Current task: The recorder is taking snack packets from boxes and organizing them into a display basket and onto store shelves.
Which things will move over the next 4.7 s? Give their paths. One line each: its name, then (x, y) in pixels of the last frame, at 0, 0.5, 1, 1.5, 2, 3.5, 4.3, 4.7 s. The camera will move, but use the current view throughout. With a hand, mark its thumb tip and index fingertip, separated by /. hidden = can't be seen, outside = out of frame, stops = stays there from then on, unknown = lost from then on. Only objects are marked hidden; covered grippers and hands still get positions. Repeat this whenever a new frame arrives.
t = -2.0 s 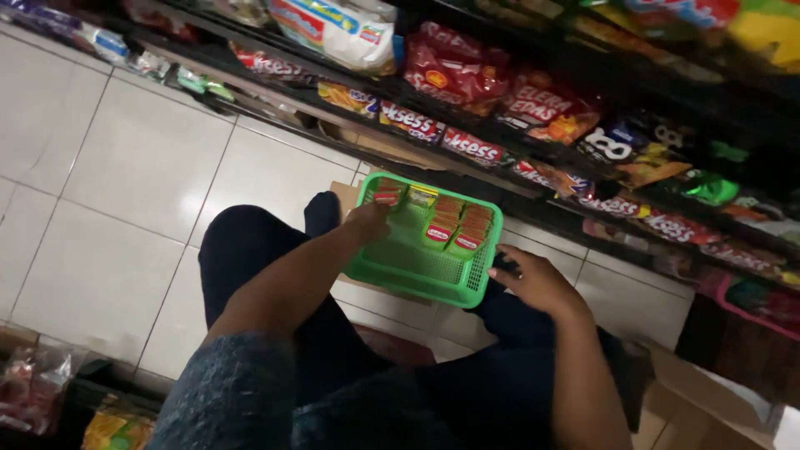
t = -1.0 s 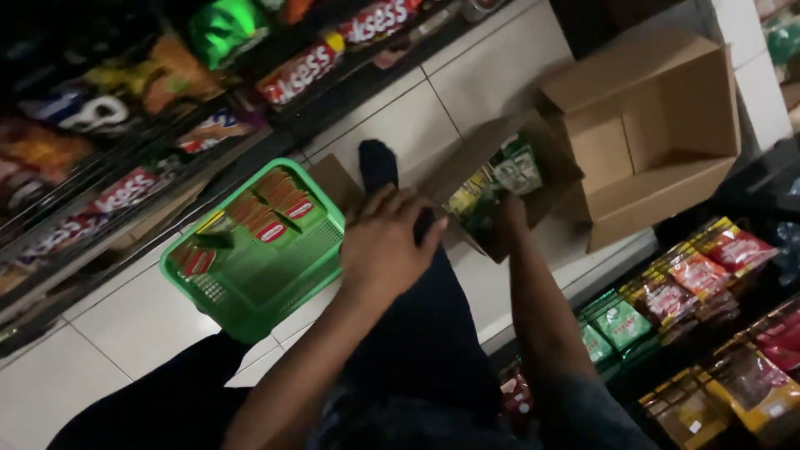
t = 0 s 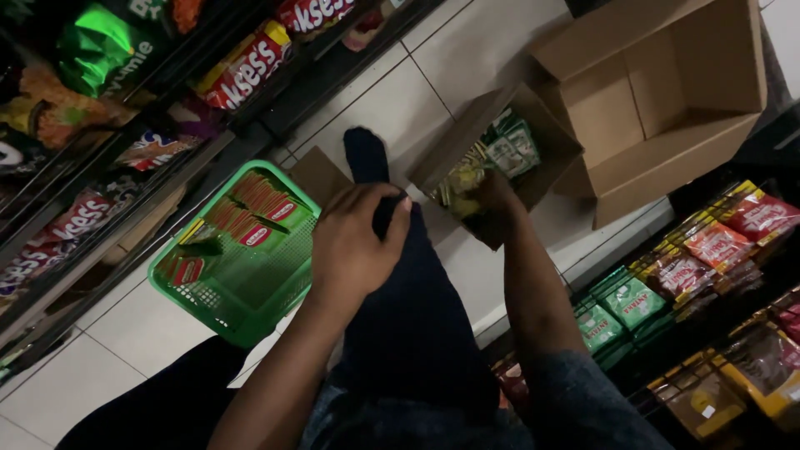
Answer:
bunch of yellow-green sachets: (462, 183) (465, 189) (350, 339) hidden outside outside outside outside
left hand: (405, 203)/(394, 194) (403, 205)/(391, 198) (350, 209)/(356, 190) (184, 319)/(261, 286) (218, 281)/(228, 243) (124, 271)/(114, 251) (114, 258)/(121, 236) (115, 263)/(125, 238)
right hand: (460, 196)/(476, 172) (469, 200)/(481, 198) (496, 181)/(490, 136) (242, 316)/(208, 245) (243, 255)/(227, 228) (245, 203)/(246, 183) (252, 195)/(250, 190) (254, 196)/(249, 185)

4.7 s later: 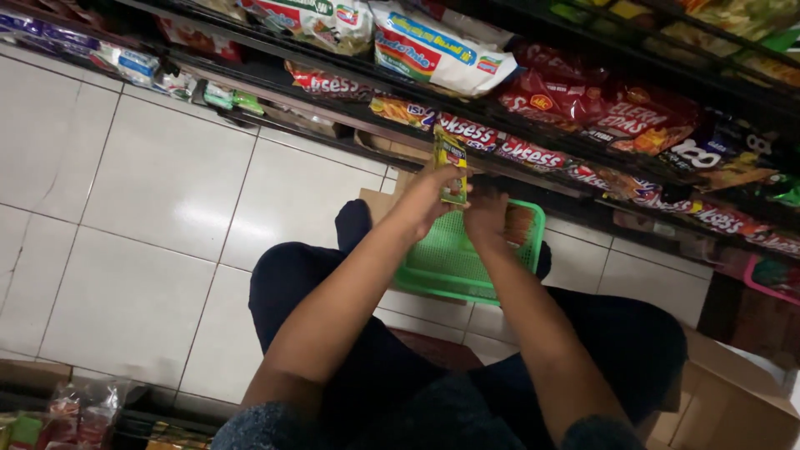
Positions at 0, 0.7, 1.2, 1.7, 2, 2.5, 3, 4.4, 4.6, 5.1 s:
bunch of yellow-green sachets: (450, 165) (460, 176) (478, 203) (458, 186) (440, 160) (440, 163) (437, 165) (451, 175) (464, 194) (475, 212)
single yellow-green sachet: hidden hidden hidden (484, 205) (468, 200) (460, 199) (457, 200) hidden hidden hidden
left hand: (458, 172)/(464, 163) (463, 186)/(470, 181) (479, 221)/(475, 206) (461, 207)/(458, 183) (448, 178)/(438, 158) (452, 177)/(445, 153) (451, 178)/(444, 157) (450, 190)/(448, 170) (465, 208)/(468, 200) (476, 235)/(468, 207)
right hand: (467, 202)/(468, 193) (463, 214)/(464, 200) (507, 200)/(505, 184) (502, 206)/(505, 199) (491, 202)/(490, 195) (464, 209)/(461, 202) (467, 212)/(468, 208) (425, 242)/(426, 222) (490, 222)/(487, 206) (498, 224)/(501, 218)

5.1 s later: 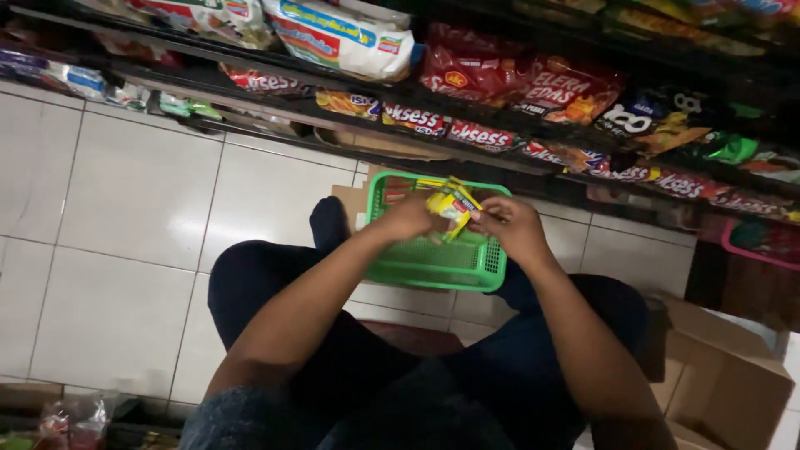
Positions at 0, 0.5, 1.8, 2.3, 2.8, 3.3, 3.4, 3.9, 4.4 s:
bunch of yellow-green sachets: (451, 206) (448, 206) (435, 182) (428, 188) (408, 164) (412, 160) (412, 162) (410, 163) (420, 179)
left hand: (453, 229)/(444, 202) (444, 220)/(440, 198) (432, 196)/(435, 192) (426, 214)/(420, 198) (413, 180)/(395, 169) (416, 176)/(398, 171) (415, 177)/(397, 171) (419, 178)/(414, 168) (422, 195)/(425, 185)
right hand: (474, 216)/(477, 210) (474, 211)/(475, 201) (456, 200)/(462, 194) (453, 213)/(452, 204) (427, 208)/(432, 206) (413, 228)/(414, 211) (414, 229)/(416, 211) (412, 233)/(423, 208) (463, 173)/(454, 182)

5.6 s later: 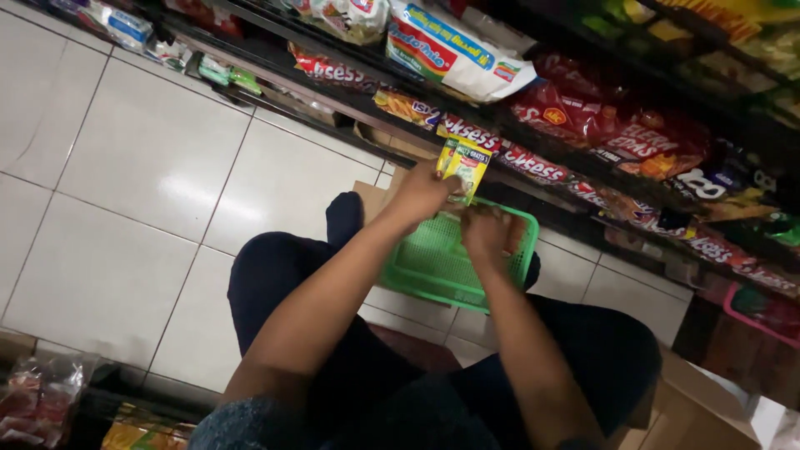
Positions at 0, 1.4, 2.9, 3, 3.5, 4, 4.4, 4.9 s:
bunch of yellow-green sachets: (461, 167) (446, 155) (458, 193) (466, 203) (453, 218) (464, 219) (471, 221) (480, 227)
left hand: (462, 182)/(465, 177) (459, 168)/(445, 159) (445, 204)/(441, 188) (449, 208)/(446, 193) (420, 214)/(416, 215) (429, 211)/(425, 207) (437, 217)/(435, 216) (427, 210)/(428, 211)
right hand: (465, 215)/(468, 212) (471, 226)/(473, 223) (475, 254)/(478, 224) (514, 280)/(517, 246) (559, 278)/(565, 253) (568, 284)/(570, 254) (565, 288)/(568, 255) (562, 291)/(566, 258)

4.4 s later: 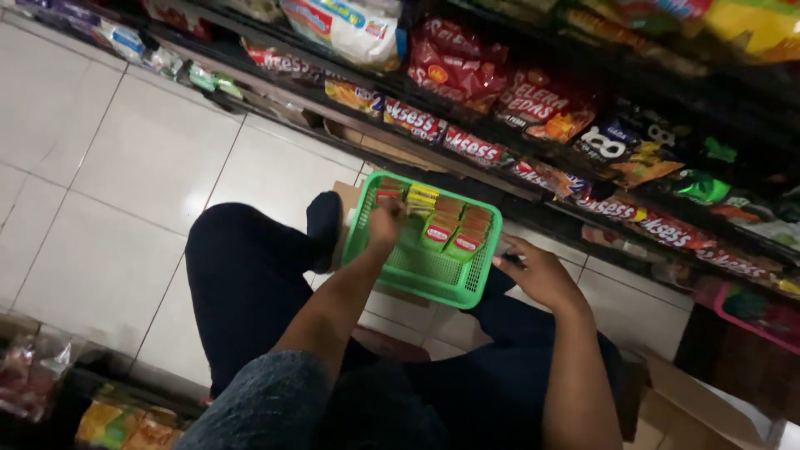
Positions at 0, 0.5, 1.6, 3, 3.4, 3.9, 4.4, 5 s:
bunch of yellow-green sachets: hidden hidden hidden (567, 372) (670, 365) (445, 256) (440, 226) (404, 165)
left hand: (404, 211)/(401, 210) (395, 205)/(397, 207) (636, 369)/(639, 339) (627, 357)/(613, 347) (595, 313)/(593, 305) (441, 257)/(463, 264) (439, 238)/(445, 228) (410, 183)/(407, 157)
right hand: (496, 261)/(506, 234) (493, 264)/(505, 237) (540, 372)/(544, 352) (564, 375)/(563, 389) (703, 382)/(693, 371) (463, 252)/(468, 235) (458, 231)/(463, 224) (467, 226)/(473, 221)

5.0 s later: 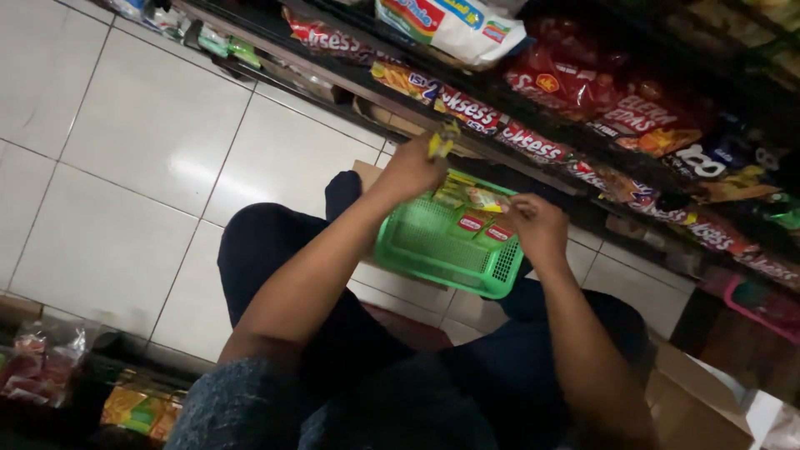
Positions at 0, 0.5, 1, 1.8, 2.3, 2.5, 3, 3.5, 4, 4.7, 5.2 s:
bunch of yellow-green sachets: (441, 141) (459, 157) (461, 156) (439, 130) (448, 139) (449, 146) (461, 164) (438, 134) (442, 143) (454, 185) (449, 193)
left hand: (448, 161)/(445, 132) (456, 173)/(459, 162) (456, 175)/(452, 156) (438, 149)/(436, 130) (440, 152)/(436, 133) (443, 155)/(437, 137) (452, 176)/(450, 147) (437, 145)/(429, 130) (443, 151)/(436, 140) (449, 186)/(444, 181) (440, 192)/(440, 184)
right hand: (502, 207)/(507, 201) (461, 198)/(464, 193) (476, 198)/(476, 190) (484, 188)/(486, 180) (458, 200)/(456, 198) (461, 200)/(461, 199) (481, 166)/(483, 152) (465, 201)/(469, 193) (464, 209)/(464, 206) (457, 195)/(462, 178) (465, 197)/(471, 183)

